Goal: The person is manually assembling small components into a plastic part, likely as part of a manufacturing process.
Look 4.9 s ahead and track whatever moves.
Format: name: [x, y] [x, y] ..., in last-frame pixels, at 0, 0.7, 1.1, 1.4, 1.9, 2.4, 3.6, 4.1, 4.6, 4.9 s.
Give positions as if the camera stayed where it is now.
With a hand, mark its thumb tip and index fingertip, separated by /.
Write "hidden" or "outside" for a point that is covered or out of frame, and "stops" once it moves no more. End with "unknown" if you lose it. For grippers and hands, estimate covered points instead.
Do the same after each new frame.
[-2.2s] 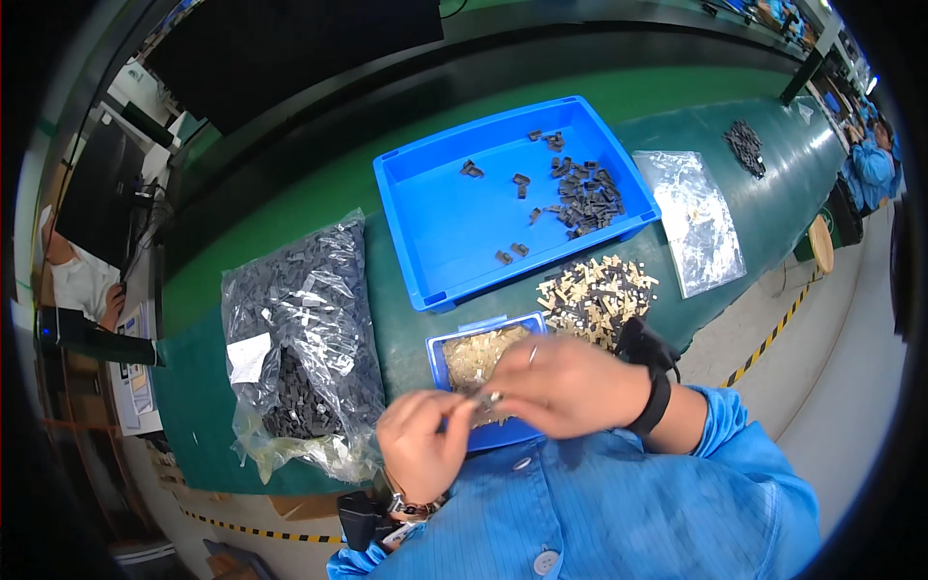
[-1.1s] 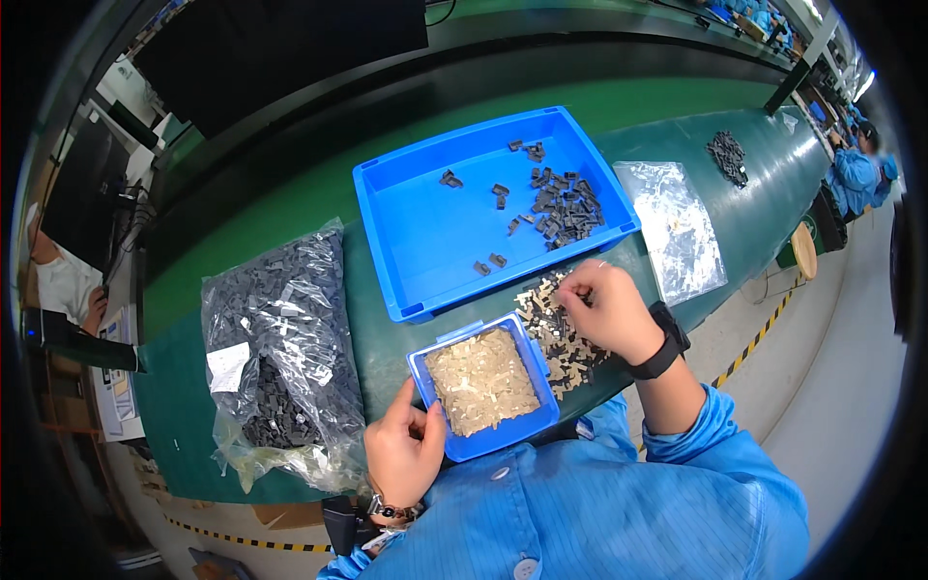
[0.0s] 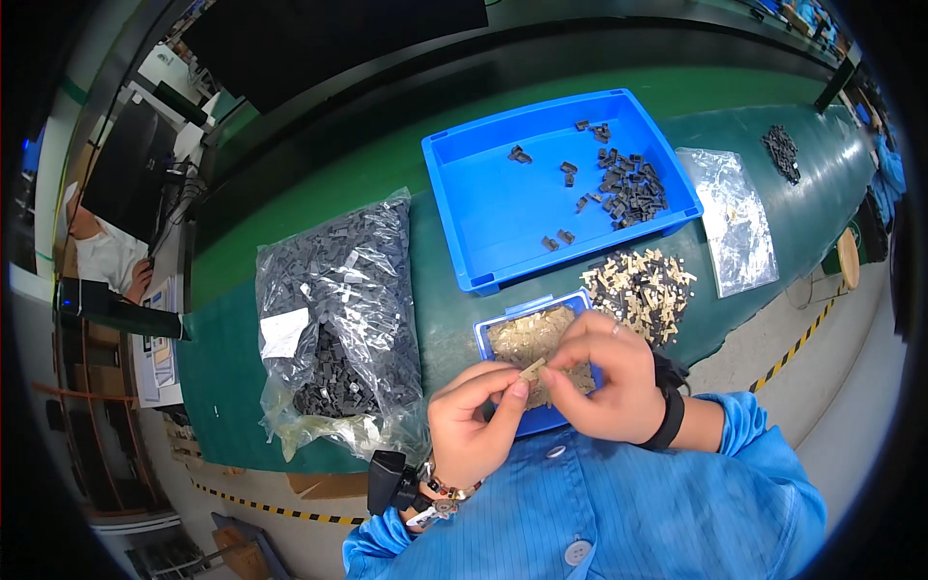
small black insert with tan backing: [532, 370] [527, 375] [509, 367] [522, 374] [524, 376] [526, 376] [521, 370] [526, 383] stops
left hand: [519, 384]/[524, 376] [518, 385]/[520, 379] [493, 377]/[492, 373] [507, 384]/[509, 380] [510, 384]/[510, 380] [522, 386]/[522, 378] [512, 386]/[515, 375] [512, 385]/[517, 397] [516, 394]/[525, 402] [523, 398]/[530, 395]
right hand: [548, 375]/[543, 366] [546, 381]/[539, 375] [565, 370]/[561, 365] [553, 379]/[543, 371] [549, 383]/[544, 381] [542, 384]/[540, 382] [574, 362]/[570, 360] [567, 384]/[558, 381] [553, 393]/[553, 380] [544, 388]/[549, 387]

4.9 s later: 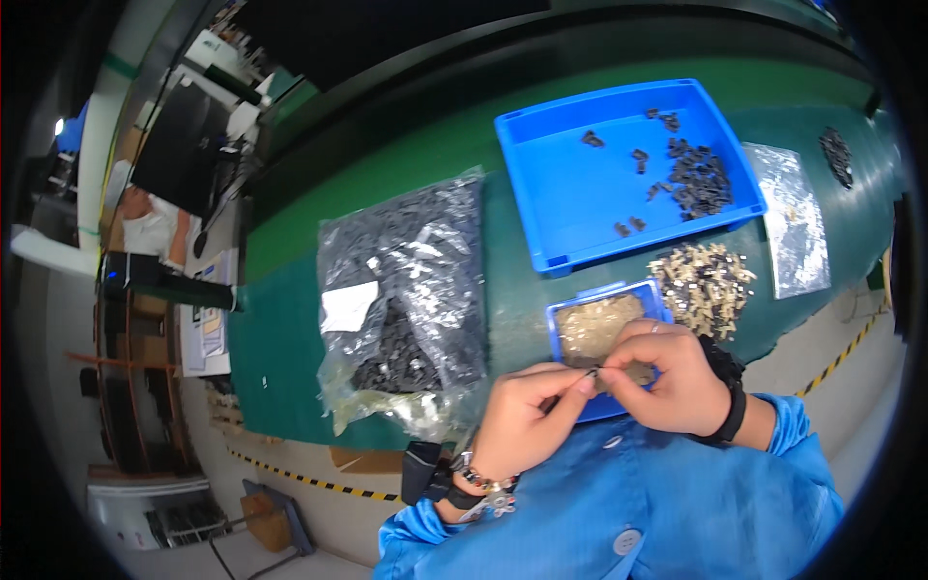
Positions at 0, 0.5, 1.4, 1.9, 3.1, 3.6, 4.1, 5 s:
small black insert with tan backing: [594, 373] [594, 357] [575, 393] [588, 367] [591, 363] [593, 362] hidden hidden
black plastic housing: hidden hidden [563, 387] [578, 365] [583, 369] [585, 369] [587, 399] [633, 271]
left hand: [585, 384]/[591, 382] [397, 337]/[390, 321] [560, 396]/[551, 377] [575, 374]/[569, 374] [564, 374]/[567, 369] [565, 376]/[568, 371] [574, 393]/[569, 398] [540, 371]/[528, 342]
right hand: [608, 375]/[613, 375] [607, 369]/[610, 361] [584, 407]/[577, 363] [596, 378]/[597, 329] [602, 374]/[601, 368] [600, 376]/[600, 375] [614, 385]/[609, 382] [640, 295]/[632, 252]

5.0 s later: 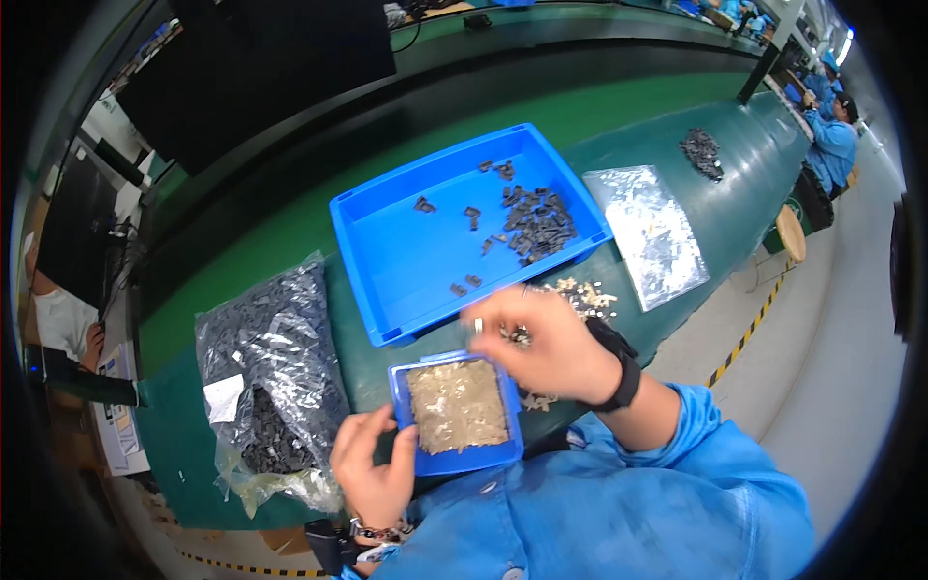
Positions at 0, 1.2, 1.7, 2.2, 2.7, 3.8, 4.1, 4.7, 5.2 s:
small blue box of paper scraps: [457, 412] [460, 390] stops
black plastic housing: [473, 328] [467, 203] stops
small black insert with tan backing: hidden [561, 323] [500, 377] [455, 419] [455, 426] [455, 426] [449, 421] [455, 417] [431, 418]
left hand: [409, 434]/[389, 410] [415, 430]/[376, 395] [467, 421]/[461, 405] [452, 429]/[460, 428] [453, 432]/[456, 424] [446, 427]/[453, 430] [444, 425]/[448, 425] [450, 429]/[450, 424] [431, 425]/[427, 426]
right hand: [482, 349]/[465, 311] [572, 325]/[568, 321] [513, 381]/[504, 380] [475, 419]/[461, 414] [473, 427]/[465, 426] [470, 433]/[463, 433] [464, 429]/[462, 429] [466, 430]/[461, 429] [498, 413]/[500, 412]

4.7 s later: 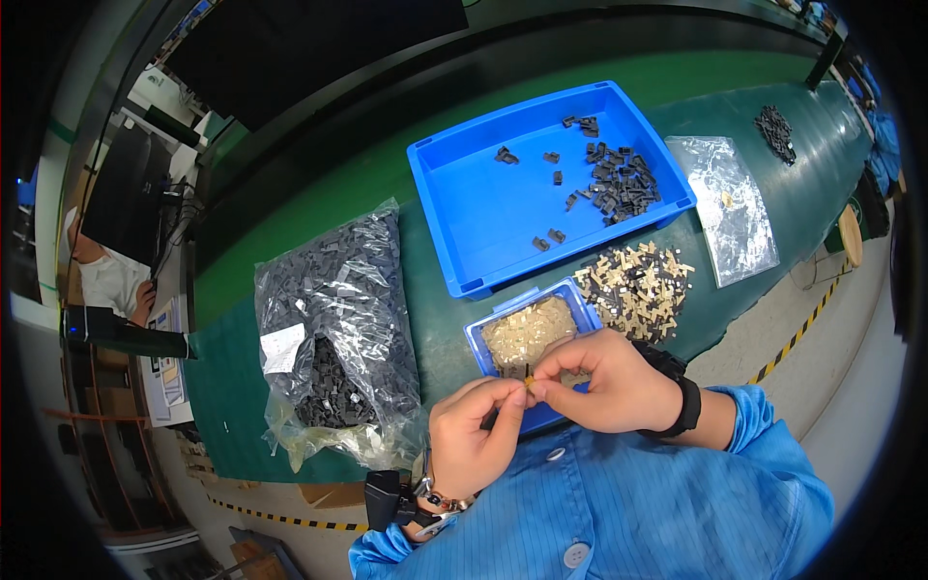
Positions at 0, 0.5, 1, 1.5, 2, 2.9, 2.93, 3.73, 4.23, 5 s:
small black insert with tan backing: [528, 378] [501, 378] [523, 379] [514, 403] [522, 403] [542, 392] [542, 392] [542, 392] [530, 384] [523, 387]
black plastic housing: hidden hidden hidden hidden hidden [351, 382] [351, 382] [432, 393] [508, 396] [514, 397]
left hand: [521, 391]/[521, 385] [500, 385]/[496, 386] [524, 401]/[523, 394] [509, 418]/[512, 400] [472, 415]/[472, 396] [347, 392]/[341, 383] [348, 392]/[342, 381] [369, 404]/[360, 411] [491, 403]/[490, 396] [494, 400]/[470, 408]
right hand: [538, 393]/[533, 391] [573, 377]/[575, 376] [542, 403]/[541, 395] [528, 403]/[527, 396] [534, 402]/[539, 399] [554, 387]/[562, 387] [554, 388]/[561, 388] [546, 399]/[554, 399] [534, 394]/[539, 391] [531, 397]/[528, 387]

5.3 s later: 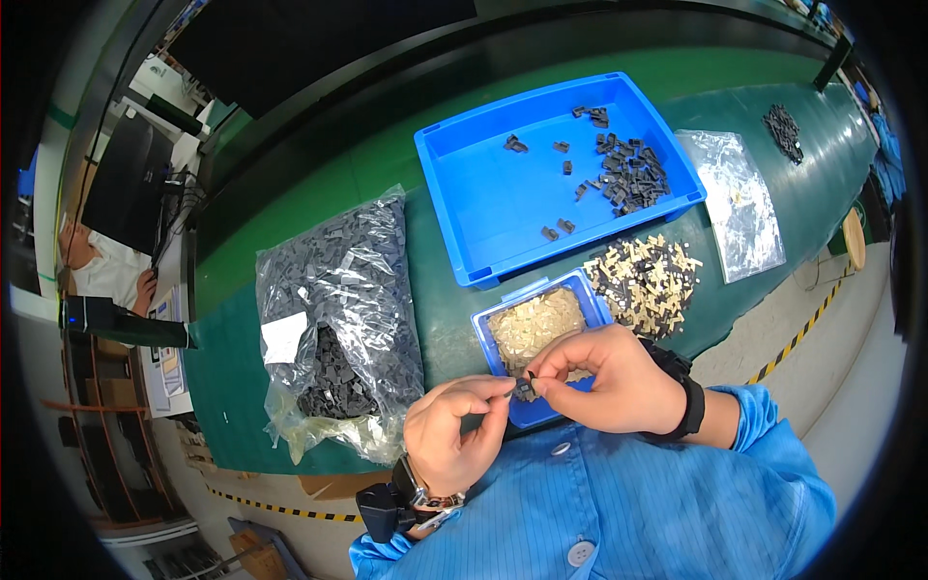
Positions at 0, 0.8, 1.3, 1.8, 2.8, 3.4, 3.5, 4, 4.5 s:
black plastic housing: [522, 389] [521, 390] [524, 390] [529, 404] [539, 373] hidden hidden hidden hidden
left hand: [501, 394]/[480, 402] [498, 396]/[471, 401] [504, 398]/[461, 417] [507, 396]/[473, 427] [525, 379]/[487, 403] [495, 376]/[465, 345] [494, 382]/[470, 342] [503, 385]/[472, 345] [492, 389]/[466, 350]
right hand: [540, 390]/[536, 380] [540, 390]/[537, 383] [544, 390]/[538, 380] [545, 418]/[530, 398] [560, 365]/[526, 365] [644, 197]/[645, 149] [663, 205]/[657, 167] [633, 265]/[639, 258] [626, 261]/[633, 268]

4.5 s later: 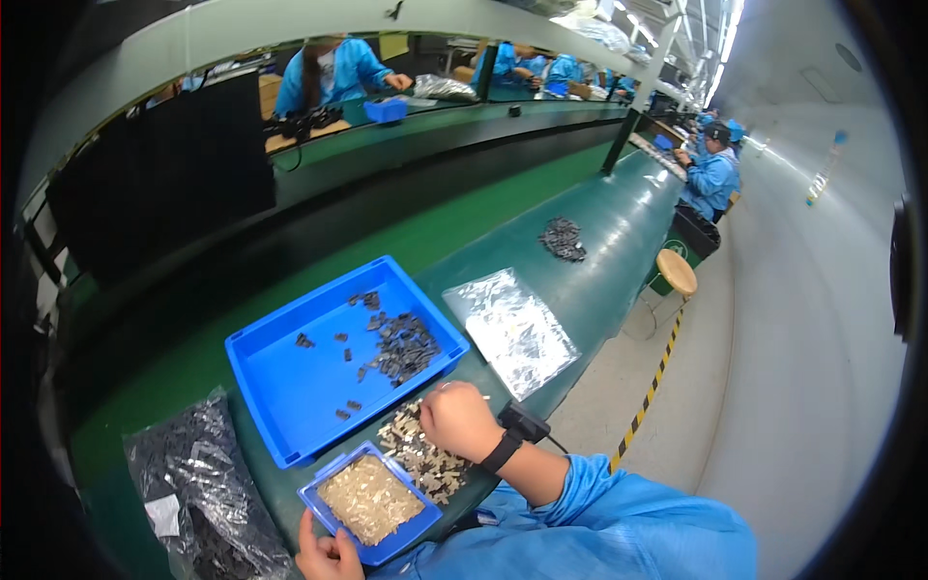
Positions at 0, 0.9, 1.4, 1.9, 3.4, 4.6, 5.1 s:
small black insert with tan backing: hidden hidden hidden [638, 300] [362, 517] [366, 522] [356, 521]
left hand: [343, 534]/[312, 509] [332, 519]/[321, 507] [291, 524]/[285, 512] unknown
right hand: [427, 409]/[436, 412] [403, 404]/[401, 402] [404, 441]/[401, 435] [619, 323]/[630, 313] [391, 526]/[370, 519] [390, 525]/[373, 523] [393, 498]/[391, 499]

